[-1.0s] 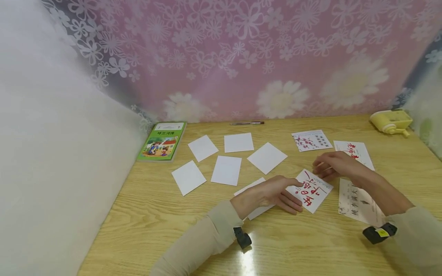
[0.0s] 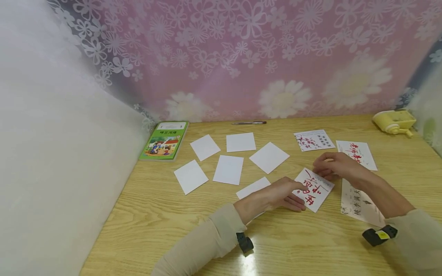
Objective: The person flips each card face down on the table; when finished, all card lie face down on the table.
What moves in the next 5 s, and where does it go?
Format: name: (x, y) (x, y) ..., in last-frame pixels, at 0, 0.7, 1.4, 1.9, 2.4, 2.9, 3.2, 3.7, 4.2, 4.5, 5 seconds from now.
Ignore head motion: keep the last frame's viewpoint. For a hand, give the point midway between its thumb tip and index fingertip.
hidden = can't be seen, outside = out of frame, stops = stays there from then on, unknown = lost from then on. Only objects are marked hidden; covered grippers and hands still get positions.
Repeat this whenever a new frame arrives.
white card with large red birthday calligraphy: (311, 189) (317, 179) (313, 165) (309, 163) (309, 169) (309, 175) (308, 177) (306, 179) stops
left hand: (312, 191) (300, 182) (297, 172) (291, 167) (292, 168) (293, 171) (292, 170) (296, 150) (297, 140) (301, 136) (303, 136)
right hand: (317, 165) (323, 160) (330, 155) (325, 149) (323, 160) (322, 164) (324, 164) (332, 145) (335, 128) (333, 128) (328, 127)

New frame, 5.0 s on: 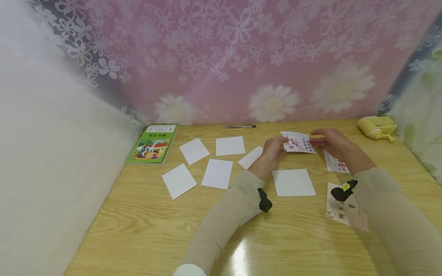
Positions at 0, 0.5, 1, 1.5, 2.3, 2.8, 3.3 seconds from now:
white card with red blossoms and dark lettering: (298, 142) (297, 141) (297, 139) (292, 132) (280, 135) (278, 140) (279, 141)
left hand: (292, 140) (293, 142) (291, 138) (281, 132) (267, 131) (272, 134) (274, 136)
right hand: (316, 131) (312, 133) (314, 129) (310, 131) (300, 134) (299, 139) (299, 140)

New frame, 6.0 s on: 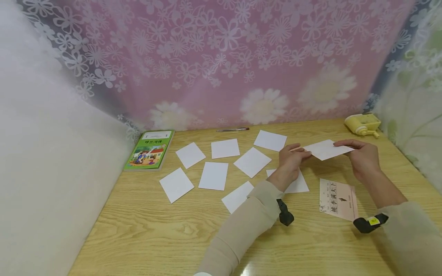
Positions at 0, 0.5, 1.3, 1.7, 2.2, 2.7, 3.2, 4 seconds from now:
white card with a column of red calligraphy: (326, 150) (318, 149) (310, 148) (307, 149) stops
left hand: (311, 148) (306, 149) (304, 148) (306, 150) (302, 149) (320, 173) (342, 212) (342, 203)
right hand: (338, 146) (331, 141) (325, 141) (321, 141) (322, 143) (342, 150) (340, 167) (337, 172)

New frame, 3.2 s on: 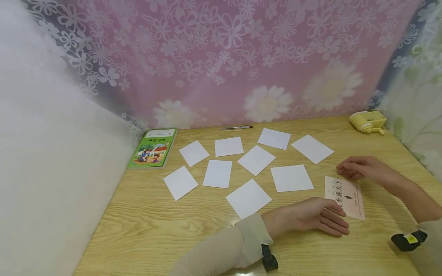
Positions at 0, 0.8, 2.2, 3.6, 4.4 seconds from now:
beige card with black lettering: (345, 197) (345, 198) (349, 167) (343, 175) hidden
left hand: (347, 210) (347, 201) (333, 176) (325, 174) unknown
right hand: (344, 165) (342, 170) (367, 156) (357, 165) unknown

